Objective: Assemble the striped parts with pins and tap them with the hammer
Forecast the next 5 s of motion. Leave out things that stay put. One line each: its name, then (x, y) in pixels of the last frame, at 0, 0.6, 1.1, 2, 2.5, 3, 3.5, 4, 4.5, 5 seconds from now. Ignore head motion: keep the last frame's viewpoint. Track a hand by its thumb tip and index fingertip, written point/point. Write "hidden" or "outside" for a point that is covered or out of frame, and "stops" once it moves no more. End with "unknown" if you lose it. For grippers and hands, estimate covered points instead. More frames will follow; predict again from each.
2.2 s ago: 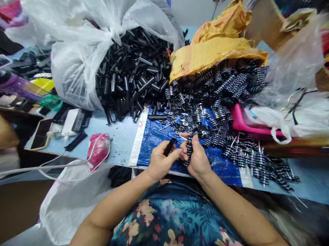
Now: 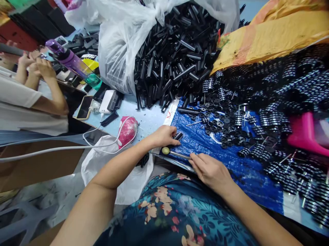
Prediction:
small hammer: (189, 159) (219, 163) stops
striped roller with pin: hidden (249, 118) (215, 128) (188, 143) (185, 143) (187, 143) (185, 140) (184, 142) (196, 146) (196, 155)
small black end cap: hidden hidden hidden hidden hidden hidden hidden (235, 111) (217, 138) (217, 148)
left hand: (182, 144)/(175, 138) (194, 127)/(193, 120) (214, 127)/(212, 119) (197, 133)/(191, 142) (194, 133)/(189, 141) (196, 133)/(190, 142) (190, 127)/(191, 138) (192, 130)/(190, 137) (209, 142)/(208, 149) (206, 144)/(205, 146)
right hand: (193, 162)/(190, 155) (246, 126)/(246, 123) (219, 135)/(218, 135) (228, 117)/(230, 120) (230, 124)/(225, 121) (238, 116)/(235, 111) (232, 111)/(229, 110) (236, 112)/(235, 111) (217, 142)/(212, 137) (216, 153)/(212, 142)

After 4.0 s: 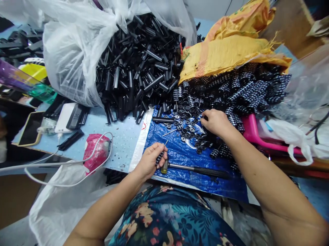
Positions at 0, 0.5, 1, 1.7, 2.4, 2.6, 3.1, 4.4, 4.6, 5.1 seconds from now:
striped roller with pin: (159, 158) (170, 163) (171, 172) (174, 176) (177, 176) (177, 176) (179, 177) (183, 174) (182, 174) (167, 161)
small black end cap: (202, 117) (189, 151) (189, 160) (191, 166) (191, 167) (191, 168) (191, 171) (196, 158) (194, 160) (171, 150)
left hand: (165, 144)/(166, 150) (181, 157)/(182, 163) (178, 161)/(179, 158) (184, 170)/(181, 174) (186, 168)/(184, 173) (188, 170)/(184, 175) (187, 171)/(183, 168) (193, 165)/(191, 165) (192, 165)/(190, 164) (172, 149)/(174, 146)
right hand: (203, 118)/(202, 117) (188, 155)/(184, 149) (189, 167)/(184, 155) (191, 171)/(187, 163) (193, 171)/(190, 163) (192, 172)/(189, 164) (191, 176)/(189, 166) (201, 154)/(193, 154) (201, 158)/(191, 154) (197, 152)/(189, 145)

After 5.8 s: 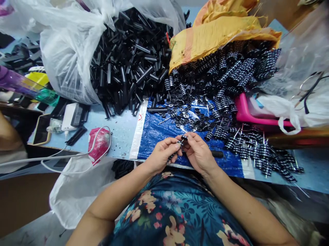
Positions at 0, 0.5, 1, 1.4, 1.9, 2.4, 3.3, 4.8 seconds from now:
striped roller with pin: (174, 152) (175, 156) (174, 154) (169, 147) (181, 136) (181, 150) (173, 151) hidden
black plastic housing: (157, 110) (157, 110) (157, 110) (159, 110) (170, 116) (158, 133) (169, 153) hidden
left hand: (182, 145)/(180, 145) (184, 148)/(181, 149) (179, 142)/(181, 143) (160, 108)/(158, 111) (164, 121)/(165, 121) (162, 129)/(162, 131) (174, 143)/(173, 145) (141, 145)/(140, 147)
right hand: (189, 136)/(186, 137) (190, 140)/(187, 139) (172, 164)/(177, 137) (167, 160)/(171, 132) (173, 151)/(182, 123) (173, 163)/(181, 138) (173, 172)/(183, 140) (215, 114)/(217, 112)

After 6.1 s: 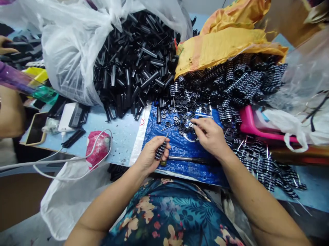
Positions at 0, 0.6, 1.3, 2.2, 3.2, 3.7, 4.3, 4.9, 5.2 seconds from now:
striped roller with pin: (161, 150) (172, 158) (165, 151) (167, 155) (169, 154) (161, 150) (177, 158) (174, 159) (182, 151)
small black end cap: (190, 124) (185, 145) (169, 143) hidden hidden hidden hidden hidden hidden
small black washer: hidden hidden (181, 130) (174, 138) (181, 144) (165, 138) hidden hidden hidden
small black washer: hidden hidden hidden hidden hidden (175, 126) (188, 143) (176, 142) hidden
left hand: (167, 138)/(169, 141) (182, 151)/(181, 155) (168, 138)/(172, 141) (176, 148)/(172, 142) (179, 150)/(178, 150) (164, 139)/(165, 135) (185, 149)/(185, 153) (180, 148)/(181, 148) (160, 119)/(157, 123)
right hand: (191, 127)/(188, 123) (188, 146)/(183, 142) (186, 133)/(182, 129) (180, 148)/(179, 139) (184, 142)/(182, 142) (176, 132)/(173, 134) (191, 142)/(190, 142) (169, 173)/(177, 142) (171, 167)/(181, 138)

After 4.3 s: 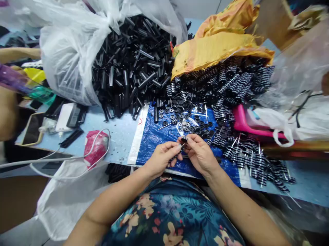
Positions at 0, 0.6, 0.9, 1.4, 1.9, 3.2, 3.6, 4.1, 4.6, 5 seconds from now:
small hammer: (188, 156) (188, 156) (188, 156) (188, 156) (188, 156) (188, 156) (188, 156) (177, 148) (178, 159) (179, 153)
striped roller with pin: (173, 154) (171, 156) (178, 148) (176, 151) (180, 157) (182, 153) (171, 152) hidden hidden hidden
small black washer: (184, 140) (173, 140) hidden hidden hidden hidden hidden hidden hidden hidden
black plastic housing: hidden hidden hidden hidden (150, 109) (178, 152) (173, 149) (152, 142) (143, 148) hidden
left hand: (181, 146)/(181, 150) (176, 145)/(178, 145) (158, 118)/(154, 122) (158, 114)/(153, 116) (153, 114)/(150, 116) (185, 145)/(183, 143) (174, 148)/(170, 146) (158, 148)/(152, 145) (143, 158)/(139, 152) (148, 111)/(143, 115)
right hand: (187, 139)/(186, 139) (166, 170)/(174, 139) (168, 164)/(178, 135) (170, 168)/(176, 137) (176, 171)/(182, 143) (175, 167)/(189, 142) (173, 173)/(183, 144) (176, 151)/(174, 149) (176, 162)/(170, 156) (182, 104)/(179, 103)

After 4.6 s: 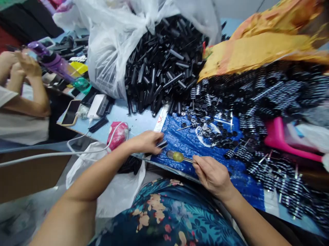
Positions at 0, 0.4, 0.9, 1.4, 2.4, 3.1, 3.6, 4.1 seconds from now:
small hammer: (195, 162) (196, 156) (196, 156) (196, 156) (196, 156) (196, 156) (194, 157) (189, 146)
black plastic housing: hidden hidden (171, 102) (165, 123) (181, 143) (190, 150) (166, 135) (165, 135)
striped roller with pin: hidden hidden (209, 98) (204, 126) (200, 147) (194, 149) (168, 133) hidden
left hand: (160, 154)/(157, 147) (170, 109)/(165, 113) (171, 105)/(165, 110) (170, 117)/(163, 125) (196, 153)/(189, 148) (197, 139)/(197, 143) (173, 139)/(171, 135) (167, 144)/(162, 140)
right hand: (195, 165)/(189, 157) (208, 106)/(204, 105) (211, 102)/(215, 97) (205, 129)/(207, 124) (212, 134)/(197, 135) (188, 163)/(207, 141) (187, 161)/(186, 149) (187, 149)/(183, 144)

